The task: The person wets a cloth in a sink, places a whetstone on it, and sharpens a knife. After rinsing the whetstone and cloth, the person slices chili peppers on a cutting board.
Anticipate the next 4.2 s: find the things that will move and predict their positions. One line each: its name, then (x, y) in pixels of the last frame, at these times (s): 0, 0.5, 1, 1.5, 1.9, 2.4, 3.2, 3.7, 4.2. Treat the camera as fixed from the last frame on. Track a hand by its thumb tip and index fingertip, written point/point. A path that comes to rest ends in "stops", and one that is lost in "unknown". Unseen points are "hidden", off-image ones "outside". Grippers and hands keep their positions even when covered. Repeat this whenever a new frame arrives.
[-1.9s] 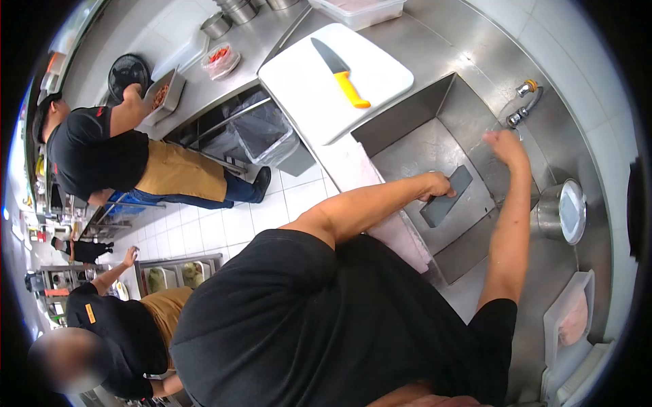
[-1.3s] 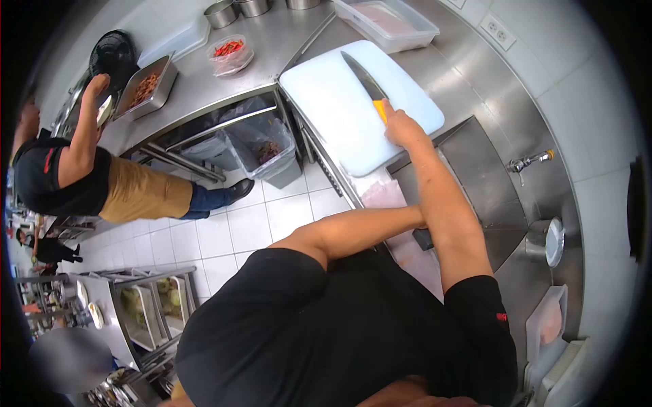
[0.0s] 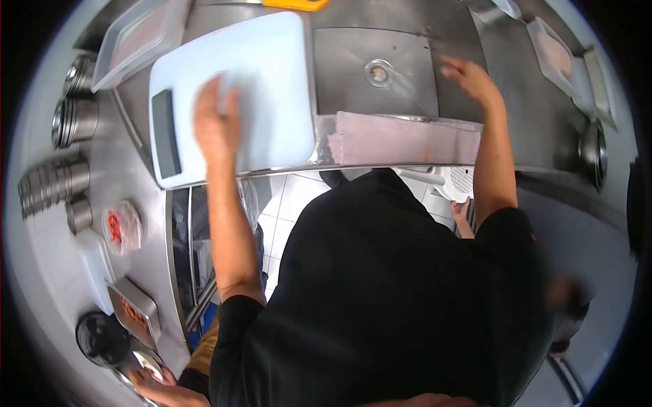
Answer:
pink cloth: (405, 140) (414, 142) (405, 147) (443, 82) (424, 45) (402, 21) outside hidden hidden
left hand: (235, 91)/(220, 75) (363, 122)/(357, 116) (361, 134)/(359, 124) (360, 69)/(352, 49) outside outside unknown
right hand: (444, 71)/(442, 58) (481, 140)/(483, 140) (462, 131)/(466, 128) (543, 81)/(539, 71) (546, 34)/(540, 25) (553, 11)/(544, 0) unknown

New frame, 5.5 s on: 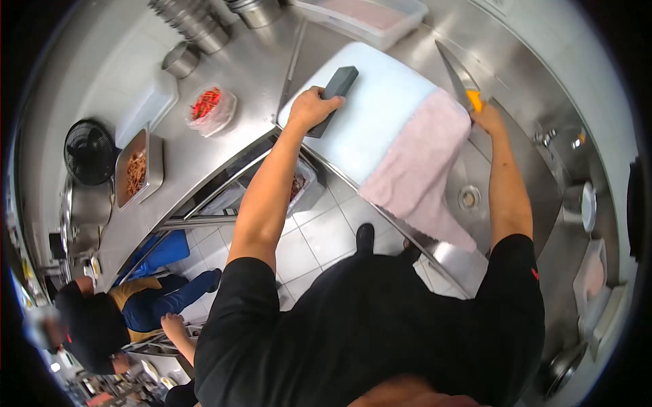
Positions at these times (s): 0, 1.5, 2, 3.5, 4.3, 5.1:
gray rectangular whetstone: (332, 100) (426, 160) (427, 151) stops
yellow-handled knife: (466, 93) (519, 205) (522, 242) (524, 239) (523, 238) (495, 246)
left hand: (343, 102)/(322, 94) (325, 254)/(320, 248) (443, 170)/(438, 142) (436, 183)/(440, 158) (444, 170)/(423, 135) (440, 195)/(437, 163)
right hand: (472, 107)/(478, 103) (496, 206)/(505, 183) (500, 240)/(508, 218) (501, 241)/(510, 220) (500, 238)/(508, 217) (482, 251)/(491, 231)

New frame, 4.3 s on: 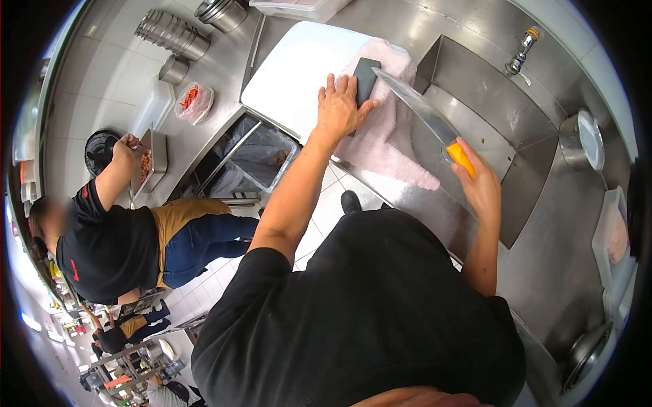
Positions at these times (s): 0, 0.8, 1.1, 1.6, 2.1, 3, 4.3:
yellow-handled knife: (441, 133) (419, 154) (405, 114) (398, 127) (394, 127) stops
left hand: (376, 104)/(349, 78) (371, 127)/(363, 98) (371, 90)/(365, 66) (369, 96)/(370, 71) (367, 98)/(367, 71) (370, 85)/(366, 60) (375, 88)/(366, 62)
right hand: (456, 165)/(460, 138) (437, 183)/(440, 156) (415, 151)/(422, 126) (403, 164)/(412, 144) (400, 164)/(406, 143) (472, 384)/outside (391, 170)/(407, 140)

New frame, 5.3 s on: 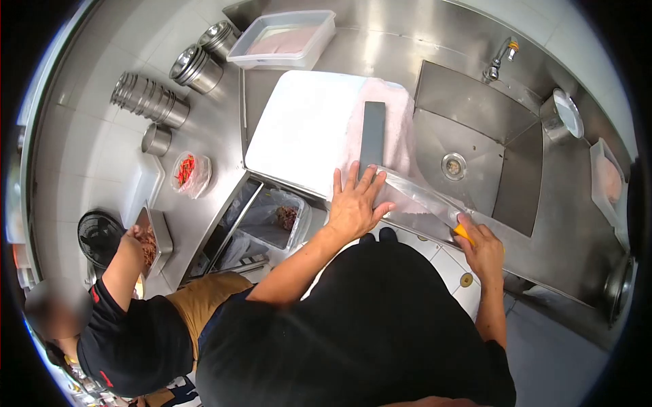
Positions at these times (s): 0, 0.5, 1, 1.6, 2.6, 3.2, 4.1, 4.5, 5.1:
yellow-handled knife: (441, 212) (444, 207) (444, 212) (442, 195) (428, 195) (400, 161) (394, 181) (381, 146) (392, 179)
left hand: (389, 200)/(380, 168) (391, 199)/(381, 166) (388, 201)/(380, 167) (389, 184)/(381, 154) (373, 180)/(362, 153) (346, 152)/(333, 131) (335, 186)/(318, 162) (327, 163)/(309, 144) (334, 195)/(315, 172)
right hand: (458, 230)/(461, 209) (462, 228)/(463, 206) (461, 229)/(462, 208) (460, 220)/(460, 199) (442, 217)/(447, 193) (416, 182)/(417, 160) (413, 190)/(408, 167) (402, 159)/(395, 139) (409, 187)/(401, 166)

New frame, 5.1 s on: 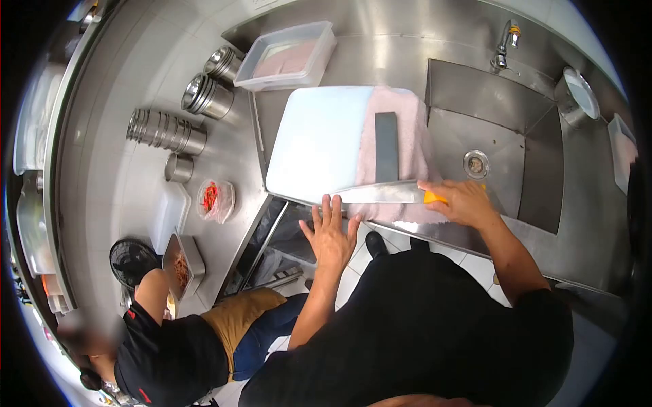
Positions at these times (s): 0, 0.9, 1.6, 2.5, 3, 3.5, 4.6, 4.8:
yellow-handled knife: (410, 192) (397, 150) (430, 197) (435, 184) (438, 181) (446, 176) (480, 157) (496, 182)
left hand: (354, 212)/(333, 192) (346, 159)/(328, 144) (380, 188)/(358, 163) (387, 174)/(370, 147) (394, 167)/(376, 139) (401, 165)/(384, 138) (376, 149)/(400, 140) (378, 150)/(397, 144)
right hand: (428, 199)/(417, 177) (420, 168)/(411, 144) (446, 206)/(442, 178) (451, 207)/(450, 180) (456, 206)/(454, 180) (464, 202)/(461, 174) (490, 189)/(494, 164) (499, 212)/(506, 189)

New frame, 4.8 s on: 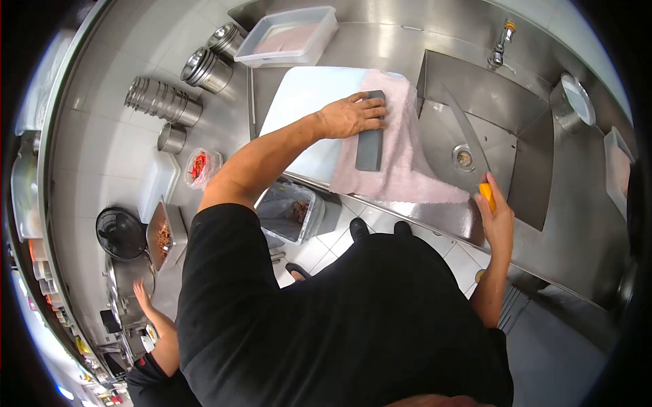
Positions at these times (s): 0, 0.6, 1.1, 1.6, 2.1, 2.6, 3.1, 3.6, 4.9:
yellow-handled knife: (480, 166) (456, 161) (436, 164) (427, 137) (431, 136) (432, 134) (409, 120) (385, 103) (391, 149)
left hand: (365, 126)/(383, 122) (380, 122)/(355, 123) (394, 146)/(379, 121) (394, 126)/(378, 99) (397, 129)/(382, 98) (399, 123)/(385, 95) (376, 109)/(359, 89) (351, 104)/(332, 89) (348, 161)/(321, 137)
right hand: (481, 195)/(490, 174) (465, 191)/(470, 164) (452, 192)/(451, 165) (447, 169)/(445, 144) (448, 169)/(447, 144) (448, 166)/(446, 142) (426, 146)/(427, 122) (405, 122)/(400, 104) (410, 158)/(401, 138)

